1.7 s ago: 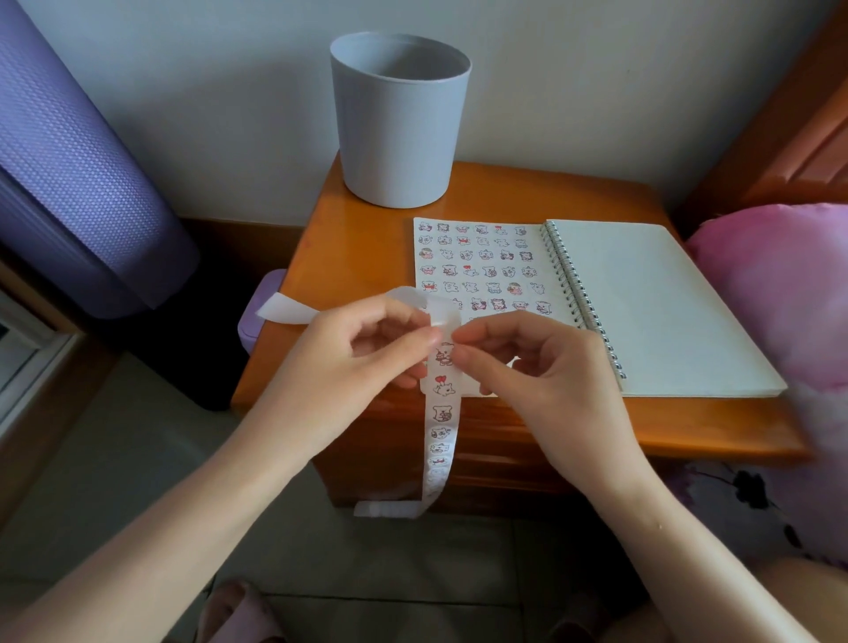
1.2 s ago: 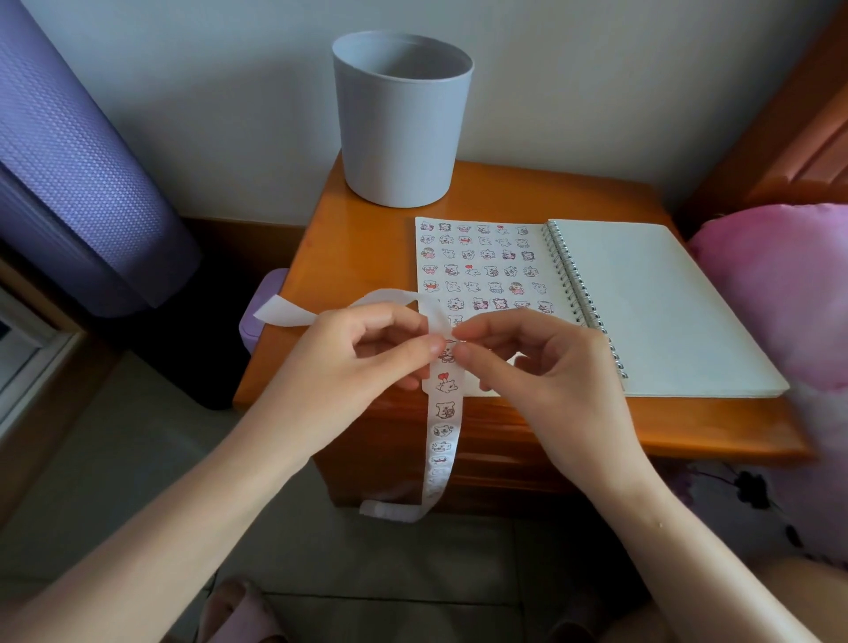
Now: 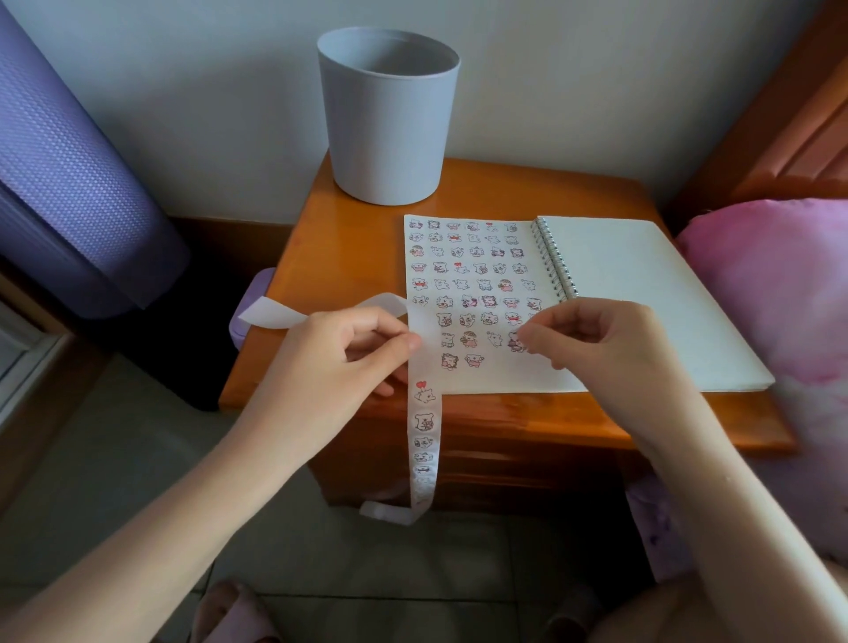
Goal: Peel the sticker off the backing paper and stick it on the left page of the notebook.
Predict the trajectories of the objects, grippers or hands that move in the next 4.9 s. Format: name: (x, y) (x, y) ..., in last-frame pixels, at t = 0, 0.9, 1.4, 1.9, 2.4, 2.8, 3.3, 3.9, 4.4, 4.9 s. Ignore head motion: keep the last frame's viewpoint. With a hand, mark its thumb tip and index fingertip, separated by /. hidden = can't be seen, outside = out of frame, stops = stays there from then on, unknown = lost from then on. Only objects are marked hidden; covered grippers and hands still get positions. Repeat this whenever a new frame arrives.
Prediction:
white sticker backing strip: (424, 369) (421, 369) (422, 369) (421, 369) (425, 357) (443, 372) (446, 374) (440, 369) (432, 369) (432, 369)
small cartoon animal sticker: (518, 341) (501, 360) stops
cartoon sticker with red heart: (424, 392) (421, 394) (421, 395) (421, 394) (426, 374) (441, 357) (448, 360) (443, 360) (536, 347) (526, 354)
cartoon bear sticker: (424, 422) (420, 423) (419, 423) (420, 424) (427, 403) (444, 390) (446, 393) (440, 387) (431, 399) (431, 399)
round cartoon cat sticker: (423, 443) (420, 443) (418, 444) (417, 445) (424, 425) (443, 417) (444, 419) (439, 414) (428, 426) (428, 427)
cartoon cat sticker with orange details: (423, 457) (419, 458) (418, 459) (417, 458) (422, 440) (441, 435) (438, 438) (438, 433) (427, 444) (427, 445)
cartoon sticker with red bow: hidden hidden hidden hidden (420, 455) (439, 450) (436, 452) (435, 450) (426, 457) (426, 458)
left hand: (422, 336)/(430, 340) (424, 338)/(428, 343) (424, 339)/(429, 348) (424, 341)/(428, 346) (416, 318)/(423, 325) (438, 333)/(444, 341) (444, 350)/(452, 347) (428, 336)/(438, 338) (430, 343)/(437, 347) (429, 343)/(437, 348)
right hand: (517, 323)/(518, 330) (497, 342)/(503, 347) (510, 337)/(514, 328) (512, 331)/(515, 320) (438, 367)/(444, 354) (450, 358)/(451, 345) (452, 358)/(452, 347) (449, 355)/(451, 353) (535, 333)/(541, 339) (523, 337)/(531, 345)

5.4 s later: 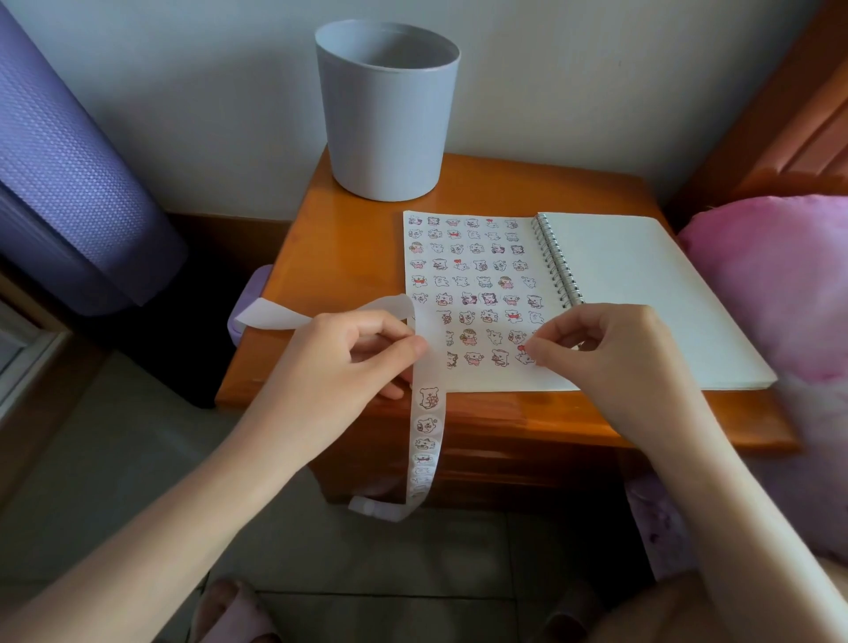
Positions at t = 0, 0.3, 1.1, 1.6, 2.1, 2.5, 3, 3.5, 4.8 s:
white sticker backing strip: (429, 367) (429, 368) (429, 367) (429, 367) (426, 355) (446, 367) (446, 369) (447, 367) (437, 368)
cartoon bear sticker: (428, 398) (428, 397) (427, 398) (428, 397) (429, 375) (447, 351) (448, 354) (451, 348) (550, 355)
round cartoon cat sticker: (427, 424) (425, 425) (425, 425) (424, 424) (428, 404) (447, 384) (447, 385) (448, 381) (436, 396)
cartoon cat sticker with orange details: (424, 443) (424, 445) (422, 445) (423, 444) (425, 426) (444, 410) (444, 412) (448, 410) (433, 424)
cartoon sticker with red bow: (423, 457) (423, 458) (421, 458) (420, 459) (423, 442) (442, 431) (440, 433) (446, 428) (430, 444)
left hand: (427, 340)/(434, 347) (425, 341)/(432, 345) (427, 341)/(431, 347) (425, 339)/(432, 345) (415, 320)/(424, 326) (444, 337)/(448, 339) (446, 345)/(451, 339) (433, 333)/(441, 336) (430, 342)/(435, 347)
right hand: (522, 337)/(530, 343) (519, 340)/(528, 346) (525, 329)/(534, 327) (539, 335)/(534, 329) (437, 367)/(440, 355) (458, 344)/(450, 334) (449, 349)/(453, 343) (454, 340)/(461, 339) (547, 337)/(553, 344)

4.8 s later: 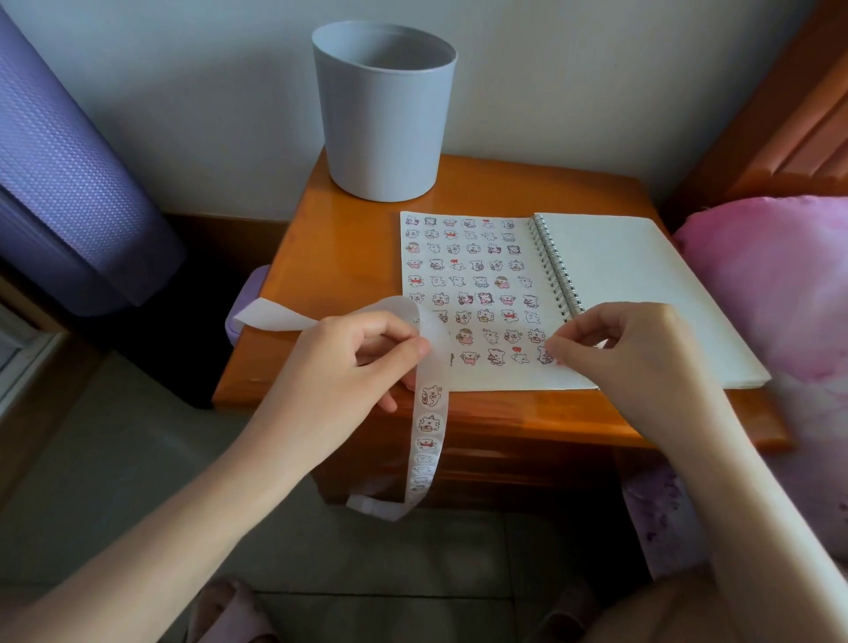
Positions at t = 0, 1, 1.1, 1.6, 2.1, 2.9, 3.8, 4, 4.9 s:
white sticker backing strip: (433, 367) (432, 368) (433, 367) (438, 349) (439, 346) (445, 372) (391, 354) (384, 358) (387, 359)
round cartoon cat sticker: (432, 395) (430, 396) (431, 394) (439, 366) (442, 361) (445, 359) (430, 372) (429, 375) (422, 377)
cartoon cat sticker with orange details: (429, 423) (428, 423) (429, 422) (439, 395) (443, 390) (447, 390) (394, 378) (387, 385) (388, 385)
cartoon sticker with red bow: (427, 443) (426, 443) (426, 442) (438, 419) (443, 414) (448, 415) (399, 409) (389, 413) (389, 415)
left hand: (426, 341)/(432, 347) (424, 341)/(431, 349) (426, 339)/(432, 348) (422, 315)/(427, 320) (423, 312)/(429, 310) (439, 337)/(448, 341) (384, 317)/(392, 323) (379, 323)/(387, 326) (384, 324)/(392, 326)
right hand: (543, 336)/(548, 343) (559, 334)/(566, 327) (560, 315)/(565, 314) (461, 350)/(463, 339) (452, 353)/(462, 335) (451, 354)/(448, 342) (432, 354)/(437, 362) (429, 356)/(435, 362) (420, 357)/(428, 363)

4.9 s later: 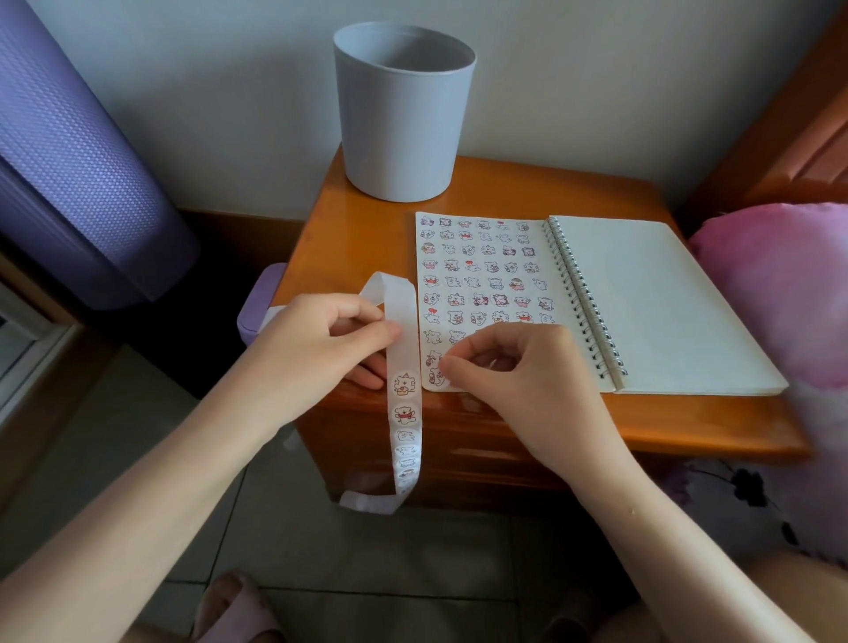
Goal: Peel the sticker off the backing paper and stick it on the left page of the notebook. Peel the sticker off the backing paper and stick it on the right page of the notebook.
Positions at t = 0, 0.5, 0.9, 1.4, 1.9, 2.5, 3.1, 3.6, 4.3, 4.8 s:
white sticker backing strip: (403, 358) (403, 358) (403, 357) (403, 358) (407, 356) (473, 327) (549, 288) (535, 293) stops
round cartoon cat sticker: (439, 377) (436, 375) (437, 376) (435, 376) (436, 376) (574, 278) (586, 211) (569, 218) stops
cartoon cat sticker with orange details: (404, 384) (404, 384) (404, 382) (404, 384) (409, 381) (474, 344) (551, 305) (536, 310) stops
cartoon sticker with red bow: (404, 414) (404, 415) (404, 411) (404, 414) (409, 411) (471, 376) (552, 336) (540, 337) stops
left hand: (401, 323)/(409, 325) (400, 322)/(407, 327) (400, 322)/(407, 326) (400, 321)/(407, 325) (404, 319)/(414, 326) (464, 283)/(476, 292) (552, 251)/(550, 253) (533, 263)/(540, 269) stops
right hand: (437, 357)/(445, 363) (439, 356)/(443, 362) (439, 357)/(444, 362) (437, 356)/(444, 364) (437, 356)/(444, 363) (582, 262)/(582, 267) (595, 201)/(590, 203) (573, 210)/(573, 214) stops

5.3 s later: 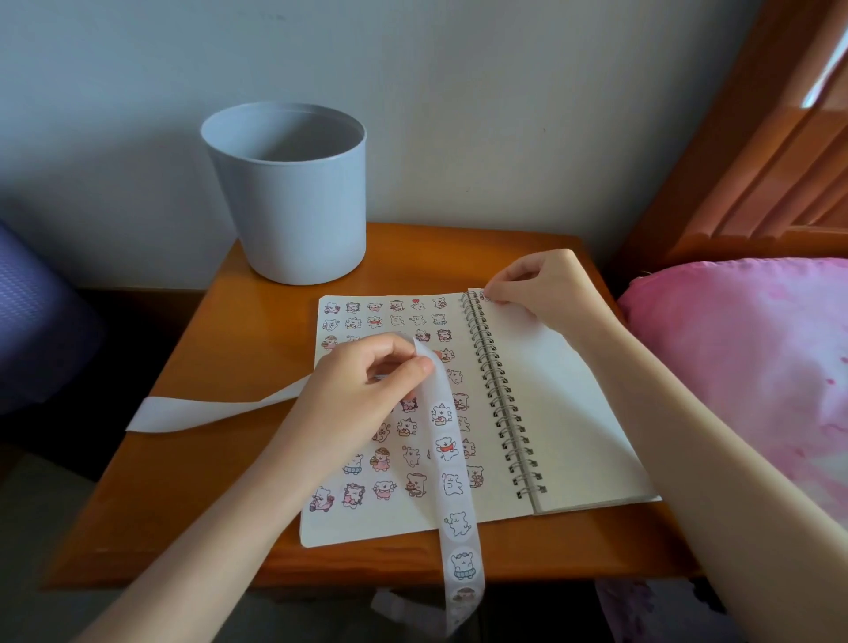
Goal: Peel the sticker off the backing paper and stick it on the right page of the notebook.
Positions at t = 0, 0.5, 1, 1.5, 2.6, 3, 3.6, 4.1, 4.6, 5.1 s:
white sticker backing strip: (439, 395) (438, 396) (435, 373) (426, 371) (423, 376) (425, 379) (432, 383) (433, 371) stops
cartoon cat sticker with orange details: (441, 414) (441, 414) (439, 391) (420, 357) (423, 329) (426, 332) (427, 322) (509, 282) (506, 290) (506, 292)
cartoon sticker with red bow: (447, 448) (446, 448) (446, 424) (431, 387) (423, 362) (424, 364) (429, 372) (437, 388) stops
left hand: (430, 359)/(442, 365) (430, 359)/(442, 363) (429, 332)/(438, 334) (397, 307)/(418, 318) (424, 329)/(430, 318) (428, 331)/(435, 318) (409, 326)/(421, 333) (419, 340)/(434, 343) stops
right hand: (483, 289)/(485, 290) (482, 284)/(493, 282) (463, 261)/(462, 273) (423, 346)/(425, 337) (423, 328)/(427, 320) (422, 330)/(427, 324) (432, 319)/(433, 319) (517, 274)/(514, 282) (511, 282)/(510, 286) (512, 285)/(507, 289)

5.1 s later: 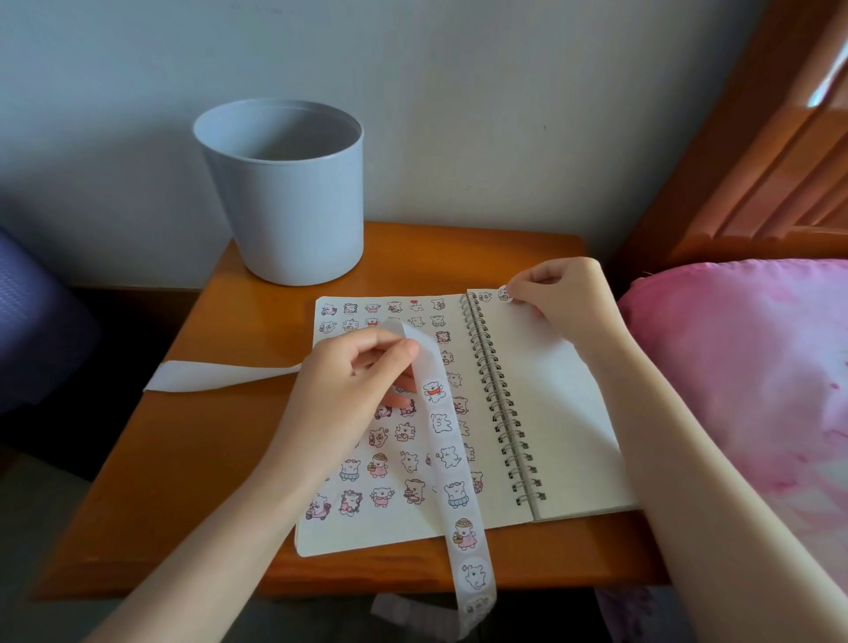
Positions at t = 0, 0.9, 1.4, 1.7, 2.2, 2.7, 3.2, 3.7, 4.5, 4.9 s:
cartoon sticker with red bow: (433, 391) (434, 392) (432, 387) (420, 368) (413, 357) (426, 339) (426, 348) (502, 276) (526, 291) (526, 292)
left hand: (415, 341)/(435, 349) (415, 344)/(434, 348) (416, 336)/(427, 334) (395, 317)/(411, 322) (390, 304)/(410, 314) (427, 337)/(428, 324) (415, 326)/(430, 325) (418, 338)/(432, 339) (418, 343)/(428, 343) (416, 342)/(427, 344)
right hand: (511, 286)/(507, 290) (504, 277)/(518, 274) (518, 263)/(512, 261) (418, 335)/(428, 331) (418, 359)/(423, 338) (427, 336)/(428, 322) (423, 338)/(429, 337) (497, 273)/(505, 275) (528, 287)/(529, 287) (527, 287)/(527, 288)

